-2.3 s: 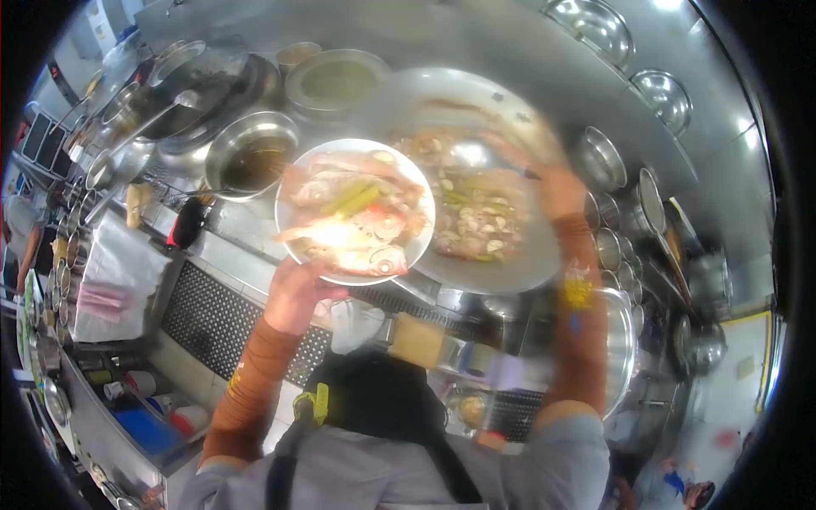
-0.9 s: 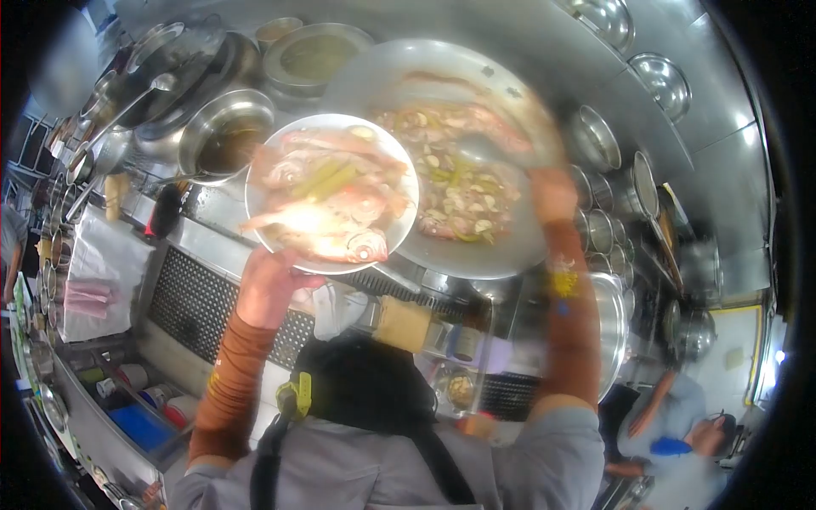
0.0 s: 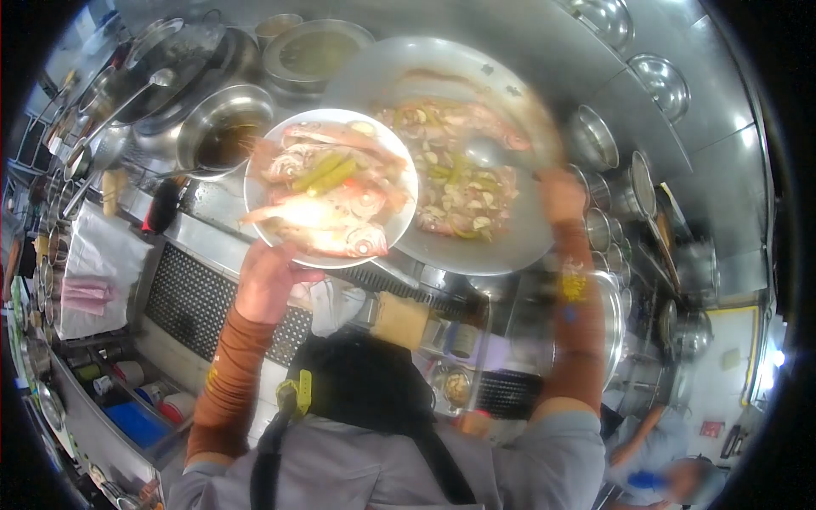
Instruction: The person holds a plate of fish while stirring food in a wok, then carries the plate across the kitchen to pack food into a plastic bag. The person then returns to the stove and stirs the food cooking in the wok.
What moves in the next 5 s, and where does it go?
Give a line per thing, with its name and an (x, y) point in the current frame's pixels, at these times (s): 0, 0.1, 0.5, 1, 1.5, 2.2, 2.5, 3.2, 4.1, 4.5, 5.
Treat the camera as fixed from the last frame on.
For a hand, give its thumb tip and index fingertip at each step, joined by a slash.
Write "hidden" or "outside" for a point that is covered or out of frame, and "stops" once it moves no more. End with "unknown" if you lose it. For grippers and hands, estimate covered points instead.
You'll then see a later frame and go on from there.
steel ladle: (498, 157) (497, 157) (485, 160) (482, 172) (481, 172) (479, 171) (480, 154) (396, 115) (497, 150) (478, 136) (422, 138)
right hand: (541, 185)/(541, 175) (541, 185)/(540, 176) (527, 183)/(526, 174) (528, 188)/(527, 181) (525, 189)/(524, 181) (524, 191)/(523, 185) (538, 185)/(538, 175) (514, 177)/(511, 152) (521, 174)/(522, 168) (534, 167)/(536, 161) (520, 181)/(515, 165)

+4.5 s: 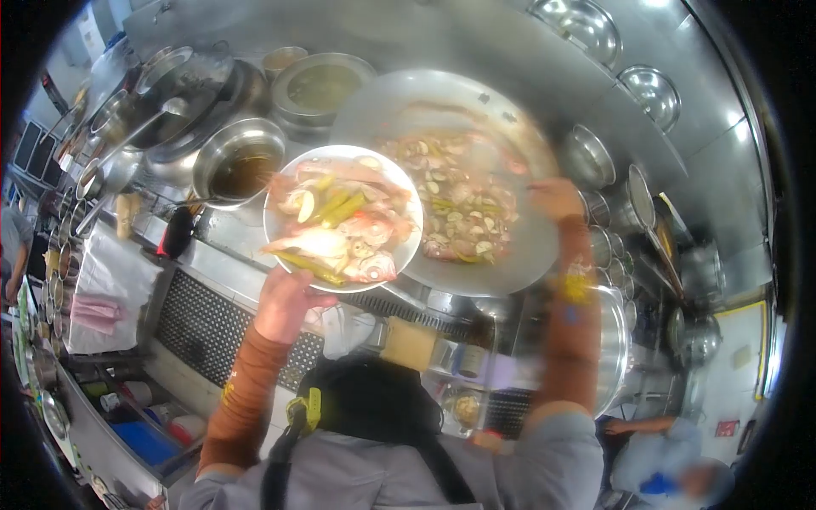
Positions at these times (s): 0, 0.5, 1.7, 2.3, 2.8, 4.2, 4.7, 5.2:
white plate of fish: (343, 219) (338, 221) (352, 215) (341, 219) (328, 225) (351, 216) (333, 223) (313, 240)
steel ladle: (479, 166) (426, 174) (491, 176) (483, 170) (383, 166) (485, 187) (485, 166) (377, 216)
right hand: (533, 192)/(535, 186) (513, 208)/(509, 194) (524, 196)/(523, 192) (543, 199)/(546, 188) (471, 193)/(468, 173) (531, 201)/(532, 195) (542, 203)/(543, 193) (474, 259)/(480, 231)

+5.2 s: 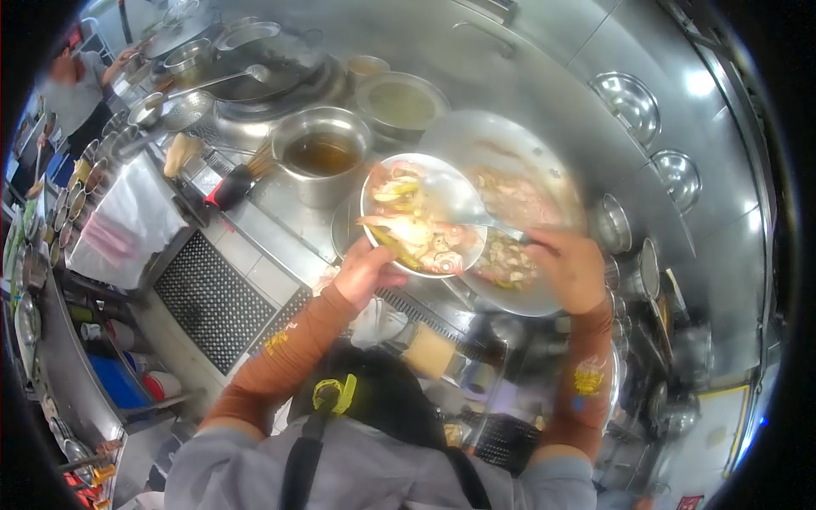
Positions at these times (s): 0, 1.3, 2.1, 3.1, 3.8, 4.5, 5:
white plate of fish: (422, 215) (138, 392) (79, 387) (81, 397) stops
steel ladle: (472, 210) (102, 432) (50, 378) (54, 373) (65, 350) (72, 350) (251, 347)
left hand: (393, 249)/(402, 235) (148, 486)/(130, 464) (80, 426)/(77, 418) unknown
right hand: (532, 251)/(537, 235) (125, 444)/(113, 428) (57, 381)/(53, 366) (57, 362)/(54, 355) (76, 350)/(73, 336) (82, 362)/(70, 342) (385, 369)/(364, 343)

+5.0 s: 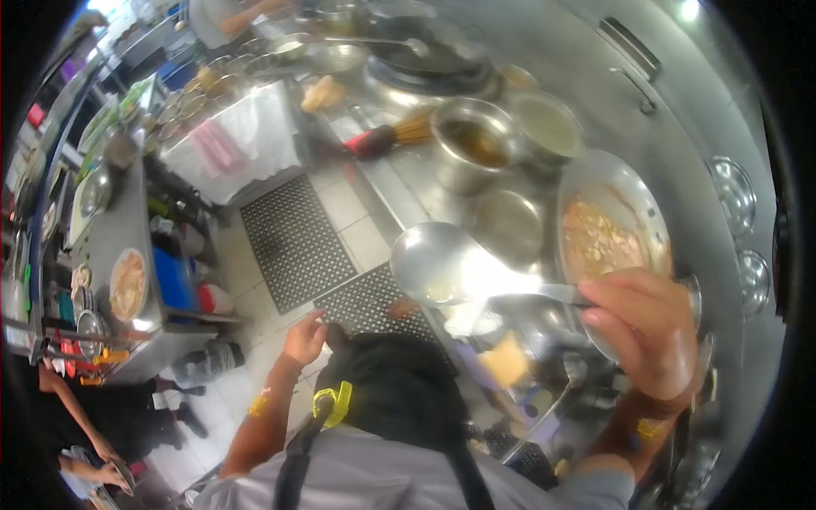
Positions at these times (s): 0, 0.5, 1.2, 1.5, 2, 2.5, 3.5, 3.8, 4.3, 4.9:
steel ladle: (472, 273) (544, 243) (561, 343) (574, 369) (585, 368) (569, 375) (547, 382) (569, 367) (589, 374) (551, 354)
left hand: (322, 331)/(323, 314) (354, 292)/(355, 280) (350, 295)/(350, 295) (336, 335)/(337, 330) (375, 364)/(373, 361) (567, 339)/(595, 322) (553, 339)/(584, 324) (560, 334)/(590, 321) (564, 336)/(594, 323) (557, 335)/(588, 321)
right hand: (595, 316)/(596, 288) (578, 292)/(580, 282) (568, 384)/(575, 378) (575, 407)/(582, 400) (576, 414)/(587, 405) (540, 412)/(559, 404) (526, 437)/(533, 420) (541, 403)/(551, 394) (551, 415)/(569, 400) (519, 385)/(536, 372)

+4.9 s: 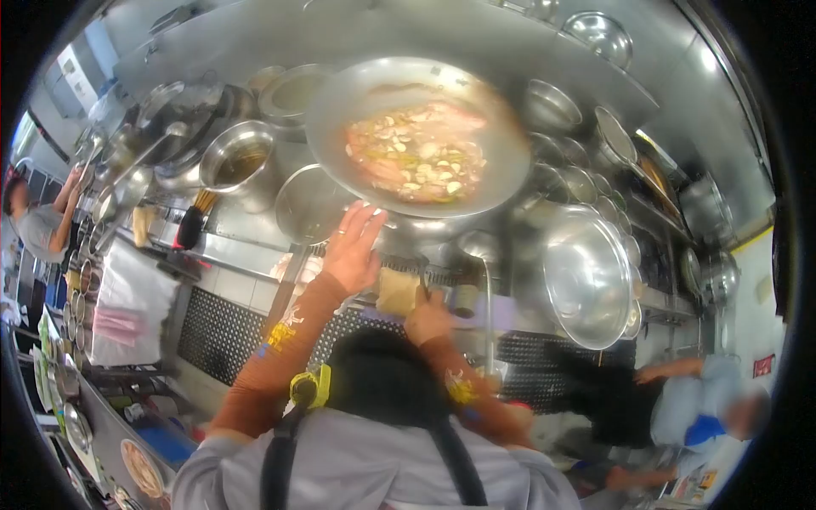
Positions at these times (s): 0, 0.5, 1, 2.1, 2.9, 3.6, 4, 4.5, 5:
white plate of fish: (141, 468) (141, 468) (141, 468) (141, 468) (134, 468) (146, 478) outside outside outside
steel ladle: (420, 261) (409, 269) (406, 271) hidden hidden hidden hidden hidden hidden
left hand: (371, 252)/(383, 214) (381, 294)/(384, 287) (359, 309)/(360, 277) (169, 478)/(164, 471) (133, 490)/(140, 490) outside outside unknown
right hand: (414, 312)/(422, 288) (402, 320)/(410, 294) (422, 327)/(429, 308) (189, 485)/(182, 477) (112, 415)/(111, 412) (105, 480)/(117, 484) outside unknown

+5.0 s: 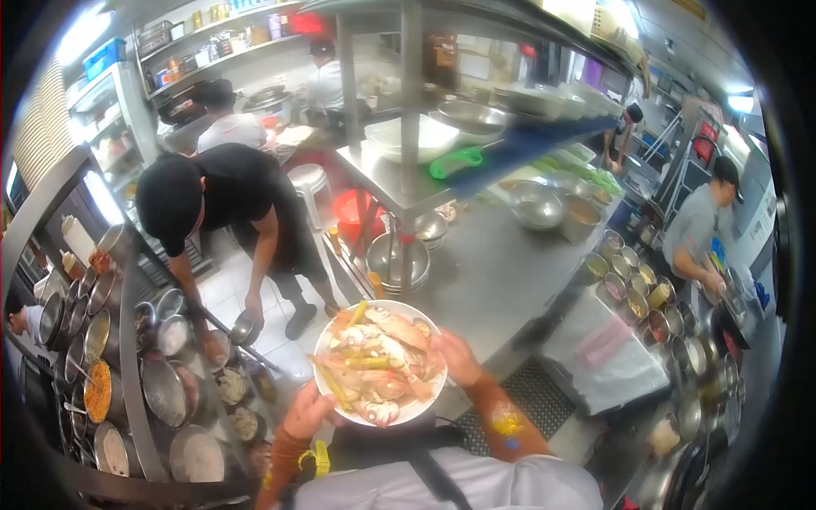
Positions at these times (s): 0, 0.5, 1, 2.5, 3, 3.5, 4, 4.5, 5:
left hand: (333, 397)/(340, 380) (334, 397)/(341, 380) (334, 400)/(339, 381) (324, 414)/(326, 393) (325, 414)/(325, 390) (334, 395)/(339, 379) (334, 399)/(339, 383) (331, 406)/(334, 387) (326, 416)/(329, 393)

